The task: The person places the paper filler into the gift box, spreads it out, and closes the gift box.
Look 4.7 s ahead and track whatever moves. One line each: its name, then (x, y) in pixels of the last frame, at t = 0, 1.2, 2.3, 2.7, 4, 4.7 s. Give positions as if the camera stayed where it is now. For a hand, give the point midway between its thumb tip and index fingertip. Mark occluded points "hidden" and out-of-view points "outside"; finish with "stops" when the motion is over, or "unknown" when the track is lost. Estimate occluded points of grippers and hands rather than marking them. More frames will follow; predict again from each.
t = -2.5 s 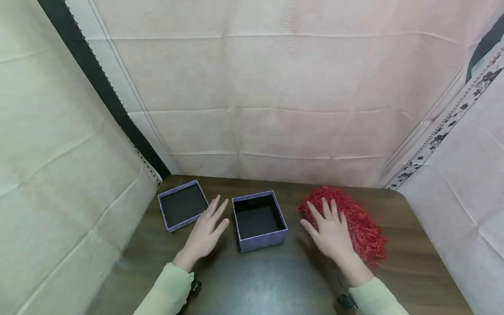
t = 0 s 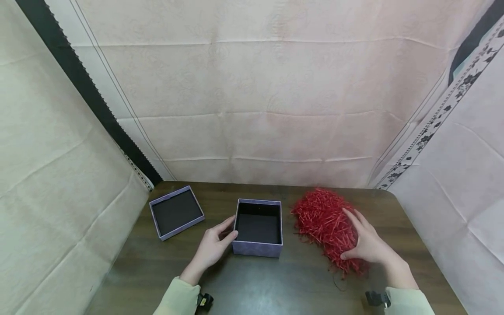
clump of red shredded paper: (345, 246) (345, 244) (353, 227) (349, 215) (268, 213) (255, 203)
right hand: (339, 231) (346, 242) (356, 221) (355, 211) (280, 206) (267, 197)

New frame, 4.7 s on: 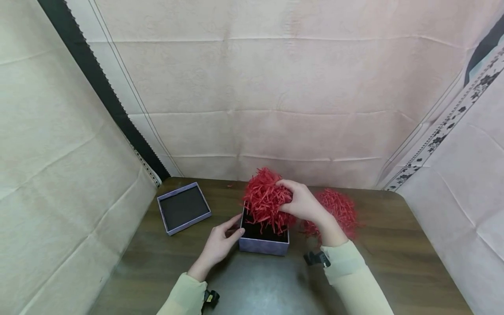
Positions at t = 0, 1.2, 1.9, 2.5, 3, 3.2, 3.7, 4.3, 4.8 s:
clump of red shredded paper: (267, 200) (257, 221) (256, 223) (256, 224) (256, 226) (256, 226) (256, 226) (263, 223) (264, 223)
right hand: (275, 196) (257, 224) (256, 225) (243, 215) (247, 220) (250, 223) (250, 221) (276, 216) (269, 211)

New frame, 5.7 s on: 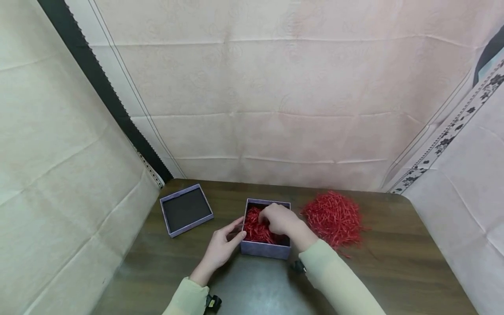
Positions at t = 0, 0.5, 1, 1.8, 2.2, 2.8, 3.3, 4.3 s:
clump of red shredded paper: (332, 219) (332, 219) (332, 219) (332, 219) (327, 222) (326, 223) (325, 226) (325, 216)
right hand: (262, 224) (245, 226) (255, 229) (305, 206) (323, 213) (322, 223) (328, 223) (331, 207)

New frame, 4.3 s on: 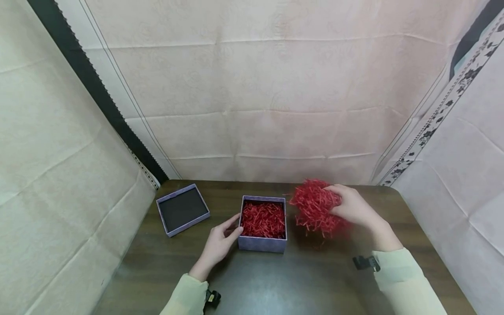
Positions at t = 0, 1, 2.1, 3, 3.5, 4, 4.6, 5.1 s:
clump of red shredded paper: (317, 207) (288, 210) (257, 219) (256, 220) (257, 221) (257, 217) (261, 219) (264, 218)
right hand: (324, 200) (294, 203) (258, 216) (254, 220) (247, 223) (251, 232) (259, 215) (286, 224)

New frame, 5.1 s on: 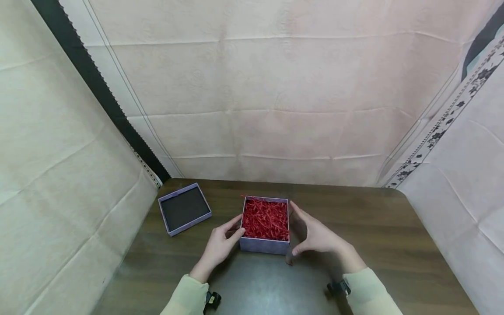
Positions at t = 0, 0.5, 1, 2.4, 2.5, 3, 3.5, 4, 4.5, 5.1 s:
right hand: (289, 226) (288, 230) (292, 238) (289, 228) (290, 225) (290, 212) (289, 217) (291, 238) (289, 241) (276, 226)

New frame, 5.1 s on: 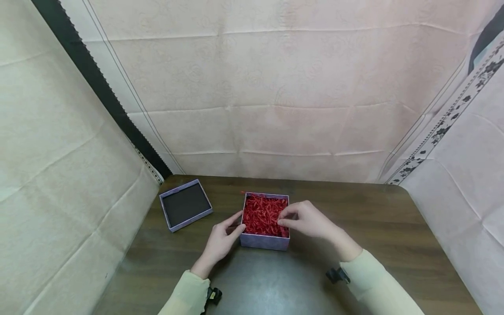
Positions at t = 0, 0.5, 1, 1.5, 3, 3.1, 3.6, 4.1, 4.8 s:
left hand: (242, 218) (242, 218) (242, 218) (242, 218) (242, 219) (243, 218) (244, 219) (228, 211) (161, 213)
right hand: (276, 223) (265, 226) (270, 228) (266, 218) (259, 209) (262, 213) (267, 217) (271, 207) (281, 207)

